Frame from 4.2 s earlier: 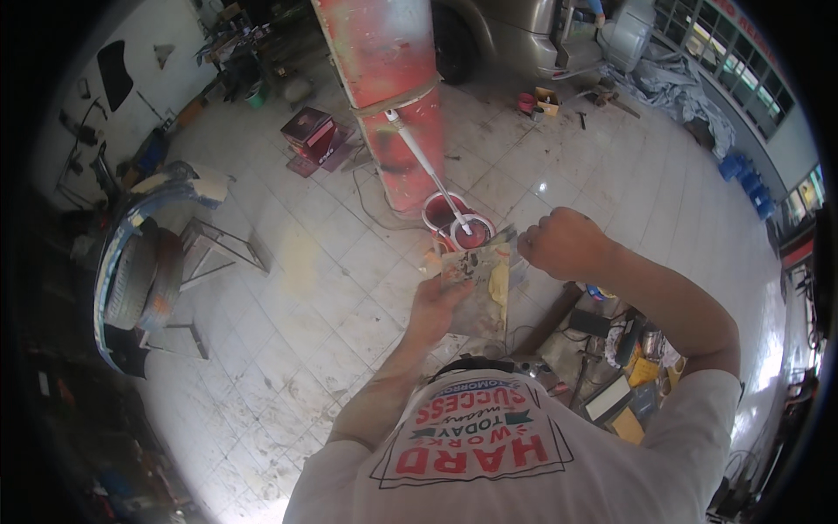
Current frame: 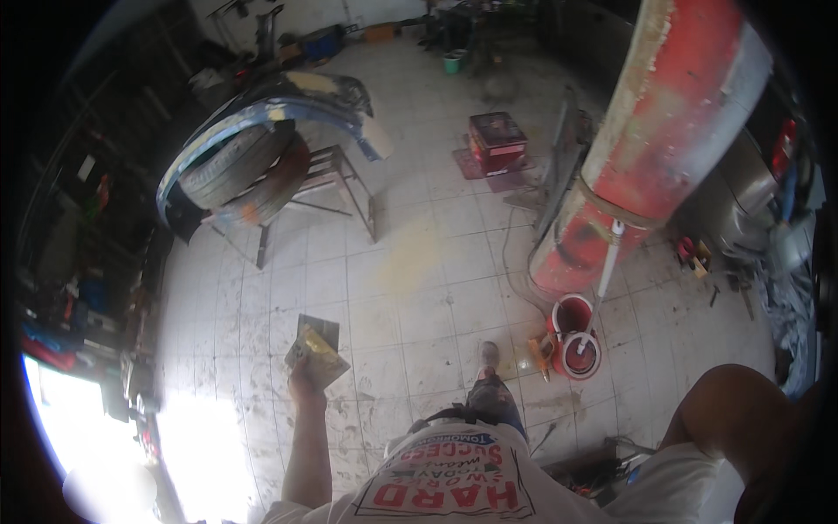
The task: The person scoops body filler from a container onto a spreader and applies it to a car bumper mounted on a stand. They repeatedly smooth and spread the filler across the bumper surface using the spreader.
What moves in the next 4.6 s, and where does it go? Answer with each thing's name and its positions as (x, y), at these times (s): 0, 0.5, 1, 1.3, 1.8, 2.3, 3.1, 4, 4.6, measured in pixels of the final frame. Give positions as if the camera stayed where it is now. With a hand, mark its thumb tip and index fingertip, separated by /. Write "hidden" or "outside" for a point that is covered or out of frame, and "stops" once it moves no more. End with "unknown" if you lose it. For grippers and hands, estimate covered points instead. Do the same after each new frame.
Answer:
metal filler spreader with dark spots: (318, 358) (348, 276) (417, 168) (404, 137) (413, 115) (412, 91) (417, 117) (442, 137) (428, 159)
plain metal filler spreader: (316, 337) (349, 250) (430, 139) (452, 116) (429, 92) (446, 102) (451, 116) (462, 139) (445, 164)
left hand: (298, 356)/(300, 343) (331, 276)/(335, 272) (400, 164)/(411, 164) (391, 132)/(400, 136) (408, 112)/(404, 112) (409, 91)/(400, 91) (412, 117)/(404, 121) (436, 160)/(434, 165) (406, 159)/(406, 157)

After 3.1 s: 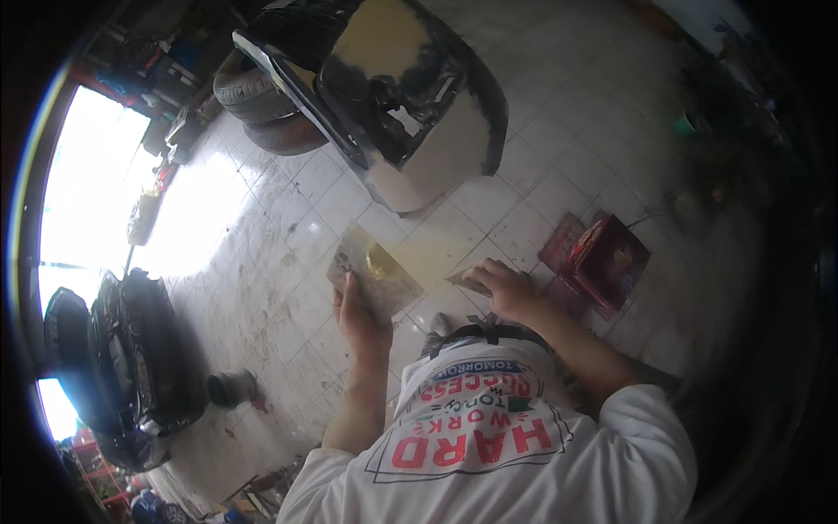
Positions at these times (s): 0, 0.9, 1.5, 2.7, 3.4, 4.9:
metal filler spreader with dark spots: (375, 272) (544, 212) (520, 206) (546, 200) (532, 202) (508, 221)
plain metal filler spreader: (471, 282) (554, 243) (526, 231) (544, 230) (533, 228) (516, 243)
left hand: (353, 278)/(353, 261) (481, 247)/(479, 244) (435, 223)/(437, 222) (472, 250)/(470, 241) (444, 173)/(445, 145) (462, 190)/(471, 165)
right hand: (489, 288)/(469, 275) (564, 254)/(561, 239) (534, 241)/(530, 231) (552, 241)/(553, 224) (541, 237)/(539, 219) (523, 249)/(517, 238)

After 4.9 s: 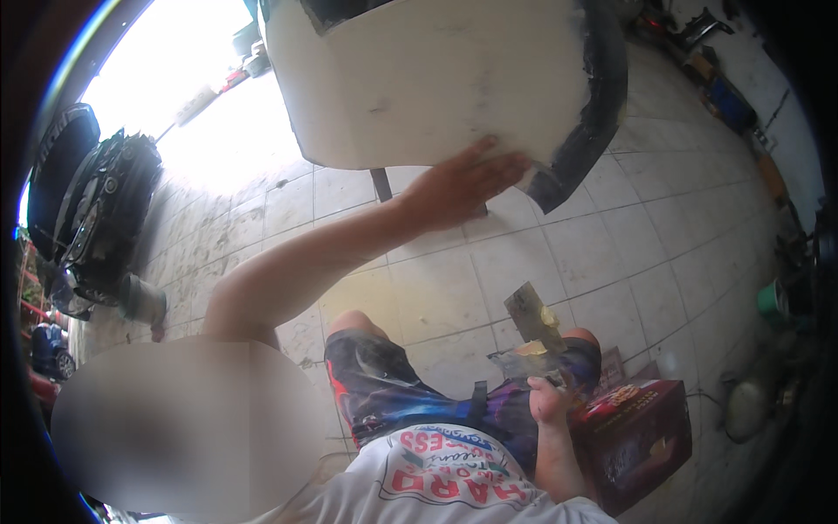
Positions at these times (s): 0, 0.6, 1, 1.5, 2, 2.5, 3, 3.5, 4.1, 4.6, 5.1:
metal filler spreader with dark spots: (534, 318) (522, 313) (476, 300) (447, 290) (440, 280) (432, 289) (440, 310) (445, 292) (432, 304) (434, 290) (392, 272)
plain metal filler spreader: (526, 364) (514, 361) (478, 351) (517, 319) (502, 318) (485, 335) (521, 328) (476, 364) (510, 320) (476, 326) (455, 346)
left hand: (482, 216)/(522, 172) (365, 178)/(372, 114) (434, 318)/(451, 310) (429, 284)/(426, 267) (430, 280)/(430, 267) (416, 275)/(421, 261) (433, 308)/(433, 292) (429, 298)/(426, 277) (426, 304)/(424, 285) (418, 300)/(419, 280) (378, 280)/(378, 260)
right hand: (533, 380)/(533, 357) (522, 375)/(516, 355) (486, 368)/(474, 336) (521, 351)/(500, 325) (502, 354)/(483, 331) (477, 370)/(469, 351) (520, 353)/(499, 325) (489, 391)/(456, 365) (514, 355)/(488, 334) (479, 361)/(448, 340) (451, 378)/(427, 359)

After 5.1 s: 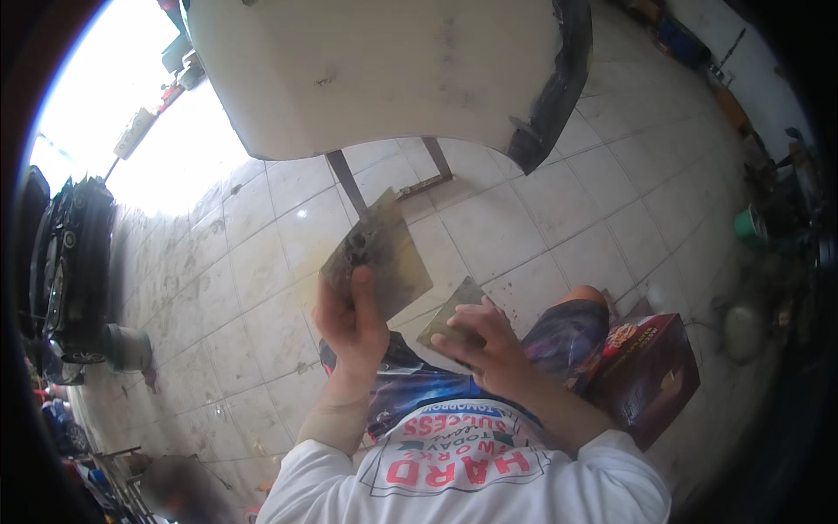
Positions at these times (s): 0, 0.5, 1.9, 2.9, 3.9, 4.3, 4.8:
metal filler spreader with dark spots: (380, 259) (415, 304) (430, 290) (386, 270) (407, 275) (424, 294) (418, 280)
plain metal filler spreader: (458, 322) (494, 321) (483, 294) (443, 324) (459, 327) (497, 271) (484, 283)
left hand: (367, 272)/(361, 250) (392, 303)/(390, 287) (417, 298)/(412, 280) (374, 285)/(363, 261) (398, 286)/(388, 261) (398, 283)/(400, 263) (405, 285)/(402, 264)
right hand: (460, 355)/(434, 343) (492, 336)/(481, 305) (496, 328)/(461, 316) (463, 357)/(421, 349) (470, 342)/(434, 335) (506, 291)/(476, 269) (496, 314)/(459, 297)

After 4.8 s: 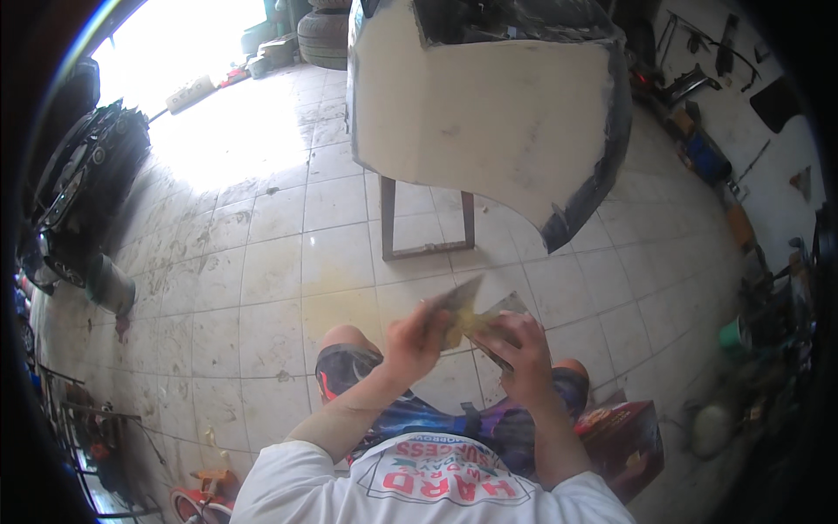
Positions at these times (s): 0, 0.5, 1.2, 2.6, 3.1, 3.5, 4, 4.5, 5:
metal filler spreader with dark spots: (450, 310) (457, 307) (448, 326) (436, 315) (453, 316) (446, 299) (441, 278) (435, 319) (458, 329)
plain metal filler spreader: (499, 329) (484, 324) (504, 333) (515, 329) (487, 331) (480, 351) (478, 350) (490, 351) (499, 324)
left hand: (439, 312)/(442, 294) (443, 324)/(451, 302) (430, 312)/(435, 303) (417, 306)/(418, 294) (443, 322)/(446, 301) (432, 305)/(435, 285) (423, 289)/(419, 266) (421, 311)/(423, 299) (448, 331)/(451, 312)
right hand: (502, 358)/(478, 334) (489, 361)/(461, 339) (501, 351)/(496, 319) (516, 346)/(494, 325) (490, 365)/(465, 344) (486, 366)/(458, 346) (471, 378)/(457, 359) (488, 371)/(492, 339) (504, 351)/(486, 334)

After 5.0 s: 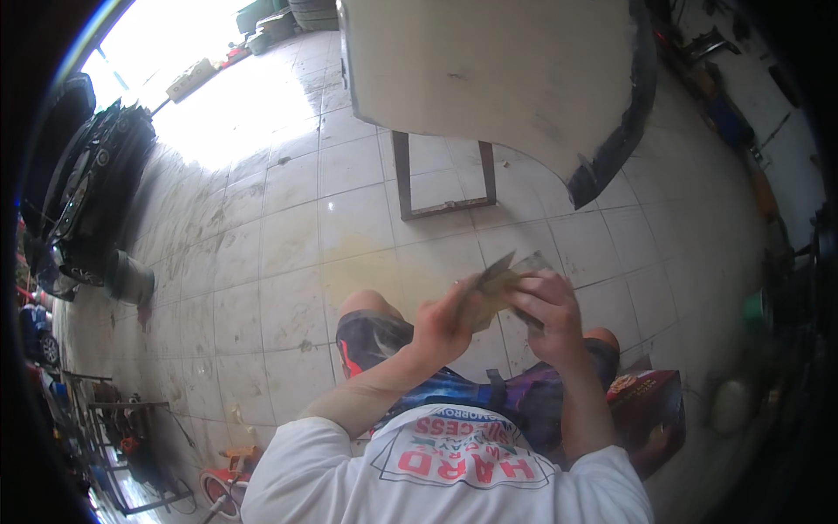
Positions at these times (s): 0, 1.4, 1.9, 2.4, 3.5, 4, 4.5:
metal filler spreader with dark spots: (481, 293) (479, 258) (480, 266) (467, 293) (486, 280) (462, 244) (475, 273)
plain metal filler spreader: (525, 287) (527, 300) (515, 290) (514, 291) (558, 300) (505, 318) (537, 312)
left hand: (470, 295)/(473, 274) (478, 260)/(478, 237) (467, 272)/(468, 248) (443, 275)/(445, 259) (471, 280)/(473, 265) (448, 247)/(450, 228) (455, 258)/(459, 250)
right hand: (530, 316)/(511, 297) (522, 331)/(504, 309) (519, 332)/(492, 307) (513, 324)/(508, 291) (547, 330)/(542, 311) (493, 356)/(486, 350) (522, 332)/(536, 304)

